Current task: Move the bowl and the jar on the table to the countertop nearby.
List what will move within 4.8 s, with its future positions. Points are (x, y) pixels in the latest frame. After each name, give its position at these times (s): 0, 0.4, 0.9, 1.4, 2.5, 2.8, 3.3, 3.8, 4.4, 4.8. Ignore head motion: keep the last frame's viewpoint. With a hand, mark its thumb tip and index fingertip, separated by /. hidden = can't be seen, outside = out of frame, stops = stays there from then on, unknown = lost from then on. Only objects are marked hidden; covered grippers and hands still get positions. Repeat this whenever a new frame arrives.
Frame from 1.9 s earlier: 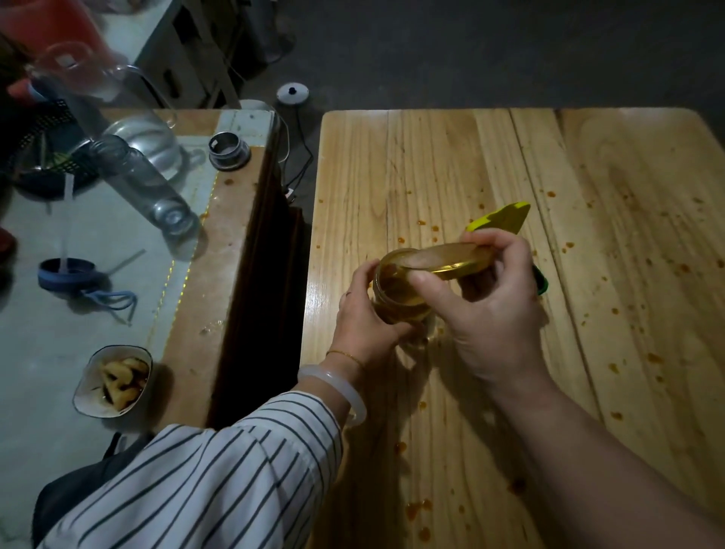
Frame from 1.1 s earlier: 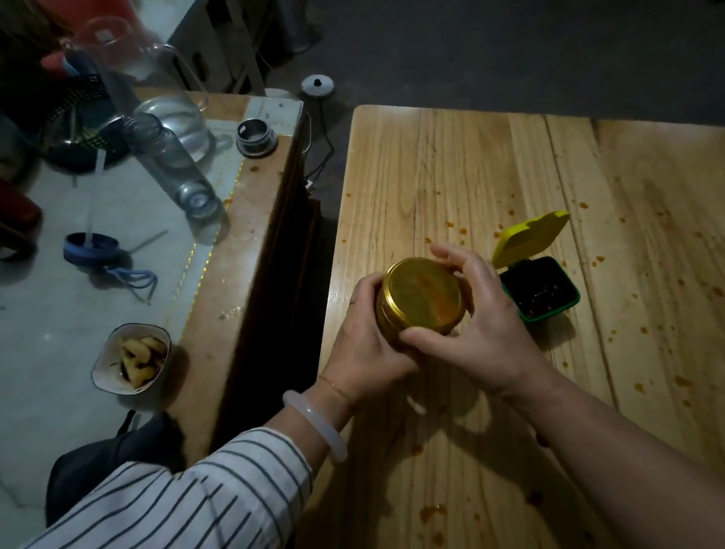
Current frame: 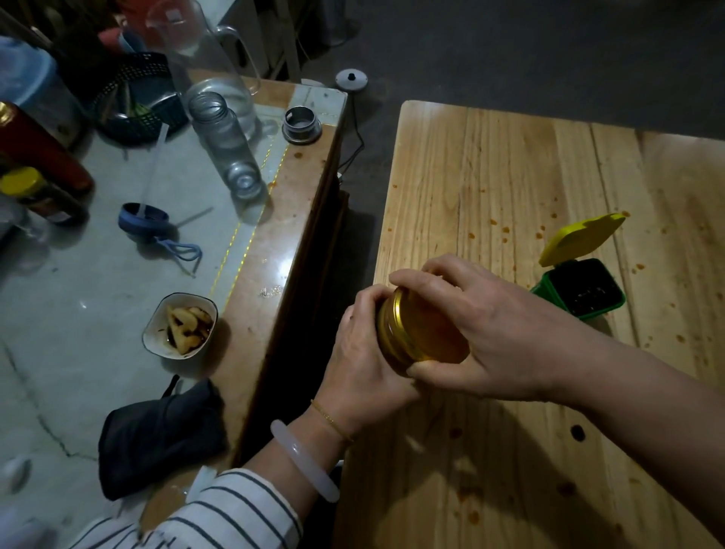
glass jar of amber sauce: (395, 343) (396, 328) (409, 341) (414, 333) (351, 332) (275, 331) (223, 282) (205, 270) (210, 260) (210, 260)
gold metal jar lid: (428, 326) (432, 321) (440, 337) (442, 329) (369, 324) (284, 313) (221, 261) (202, 248) (190, 241) (190, 241)
left hand: (441, 375)/(401, 290) (453, 377)/(408, 291) (460, 387)/(423, 289) (472, 387)/(430, 291) (397, 376)/(356, 299) (313, 357)/(272, 294) (216, 298)/(210, 258) (189, 287)/(188, 249) (177, 282)/(158, 239) (225, 258)/(215, 213)
right hand: (406, 377)/(384, 265) (398, 356)/(419, 255) (402, 363)/(403, 287) (411, 343)/(420, 294) (330, 348)/(339, 275) (262, 363)/(268, 264) (200, 295)/(211, 226) (187, 278)/(196, 216) (216, 276)/(205, 204) (272, 259)/(292, 275)

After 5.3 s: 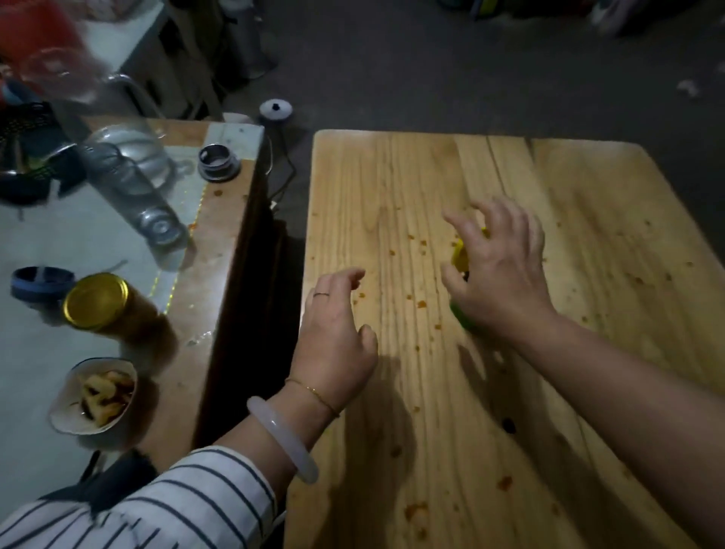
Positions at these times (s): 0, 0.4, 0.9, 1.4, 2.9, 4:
green tub with yellow flip lid: (464, 289) (486, 293) (492, 294) (490, 293) (411, 314) (195, 353)
left hand: (363, 321)/(363, 269) (440, 326)/(441, 269) (484, 318)/(482, 263) (506, 314)/(473, 255) (433, 345)/(400, 279) (189, 381)/(159, 329)
right hand: (444, 265)/(448, 213) (503, 294)/(502, 243) (516, 345)/(509, 306) (496, 318)/(487, 250) (410, 347)/(394, 281) (186, 387)/(156, 326)

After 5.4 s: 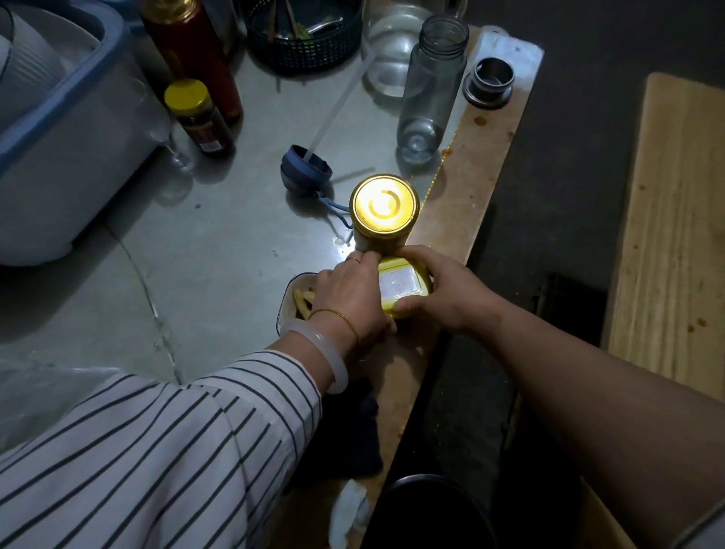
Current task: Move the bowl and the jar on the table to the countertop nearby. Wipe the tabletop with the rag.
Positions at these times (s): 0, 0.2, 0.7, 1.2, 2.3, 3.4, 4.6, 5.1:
green tub with yellow flip lid: (400, 285) (396, 286) (393, 284) (389, 288) (392, 287) (389, 287) (383, 292) (383, 292)
dark gray rag: (340, 432) (340, 432) (340, 432) (340, 432) (340, 432) (340, 432) (367, 463) (630, 511)
left hand: (399, 322)/(380, 258) (394, 324)/(376, 258) (395, 323)/(375, 253) (382, 289)/(375, 247) (389, 299)/(372, 252) (388, 321)/(370, 248) (378, 443)/(383, 402) (692, 499)/(628, 433)
right hand: (390, 305)/(393, 249) (386, 307)/(392, 250) (385, 309)/(404, 257) (389, 290)/(400, 279) (387, 324)/(406, 247) (388, 325)/(427, 270) (378, 414)/(384, 399) (628, 439)/(614, 438)

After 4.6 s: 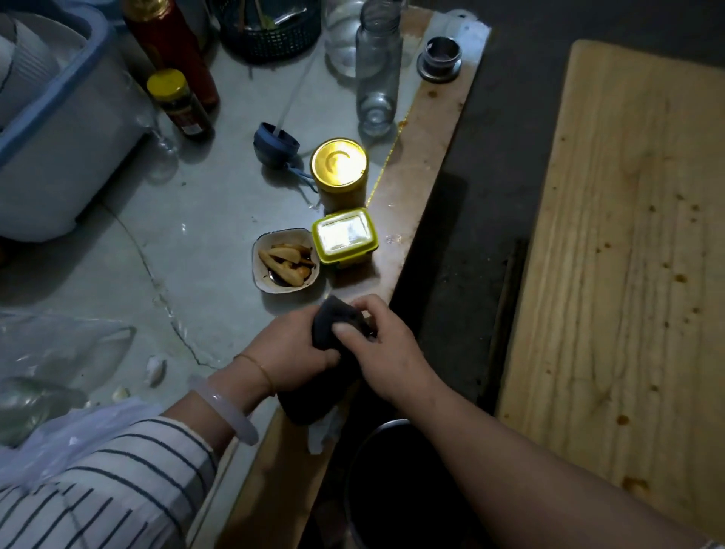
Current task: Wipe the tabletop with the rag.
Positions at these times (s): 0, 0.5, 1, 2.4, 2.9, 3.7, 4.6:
dark gray rag: (326, 360) (489, 347) (636, 398) (592, 486) (610, 522) (567, 376) (640, 416)
left hand: (339, 351)/(343, 321) (540, 332)/(513, 306) (713, 407)/(648, 366) (498, 472)/(498, 478) (494, 466)/(486, 460) (486, 470)/(489, 464) (491, 468)/(478, 445)
right hand: (334, 323)/(339, 312) (512, 310)/(506, 314) (704, 326)/(661, 326) (548, 529)/(536, 458) outside/(550, 499) (526, 397)/(515, 346) (615, 455)/(577, 390)

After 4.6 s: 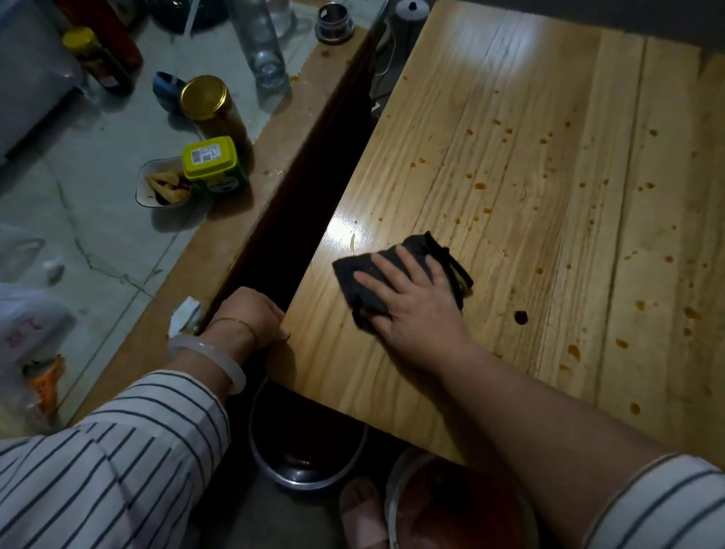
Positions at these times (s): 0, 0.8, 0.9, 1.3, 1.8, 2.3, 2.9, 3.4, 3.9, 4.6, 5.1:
dark gray rag: (401, 282) (397, 304) (399, 278) (403, 204) (384, 331) (417, 201) (383, 328) (448, 205) (474, 224) (457, 139) (442, 152)
left hand: (288, 330)/(285, 316) (327, 250)/(336, 246) (328, 253)/(339, 242) (326, 249)/(330, 232) (328, 250)/(327, 230) (324, 248)/(323, 228) (325, 248)/(327, 230) (359, 226)/(349, 194) (408, 233)/(377, 176) (403, 222)/(378, 176) (412, 236)/(378, 152)
right hand: (367, 306)/(359, 265) (374, 349)/(359, 305) (376, 317)/(364, 280) (366, 221)/(364, 186) (375, 387)/(352, 354) (390, 226)/(377, 192) (376, 385)/(345, 345) (425, 230)/(407, 196) (448, 255)/(434, 226) (422, 154)/(422, 121) (410, 173)/(401, 138)

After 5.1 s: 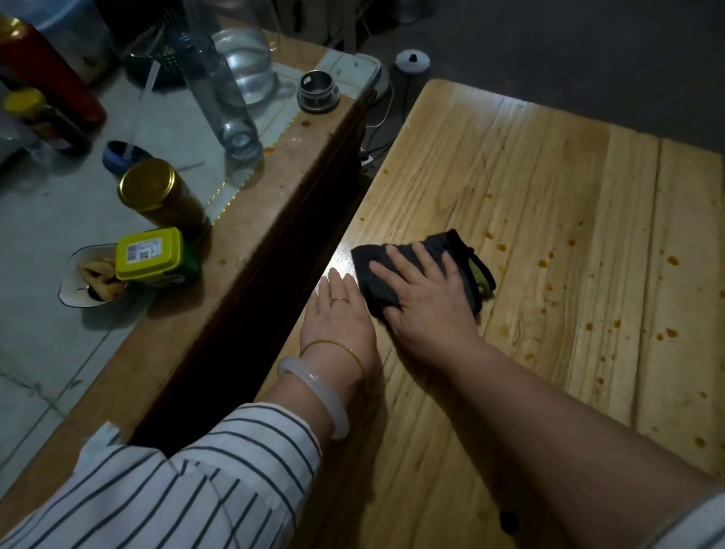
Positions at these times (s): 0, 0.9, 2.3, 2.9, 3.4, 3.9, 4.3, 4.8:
dark gray rag: (420, 275) (479, 280) (473, 189) (483, 276) (539, 197) (489, 310) (540, 247) (550, 272)
left hand: (379, 378)/(344, 269) (384, 306)/(359, 272) (392, 275)/(375, 248) (392, 276)/(375, 245) (390, 276)/(374, 247) (396, 272)/(380, 237) stops
right hand: (381, 299)/(373, 253) (438, 300)/(433, 257) (434, 189)/(443, 157) (446, 302)/(438, 257) (498, 198)/(507, 165) (460, 348)/(446, 311) (502, 263)/(498, 219) (507, 288)/(504, 240)

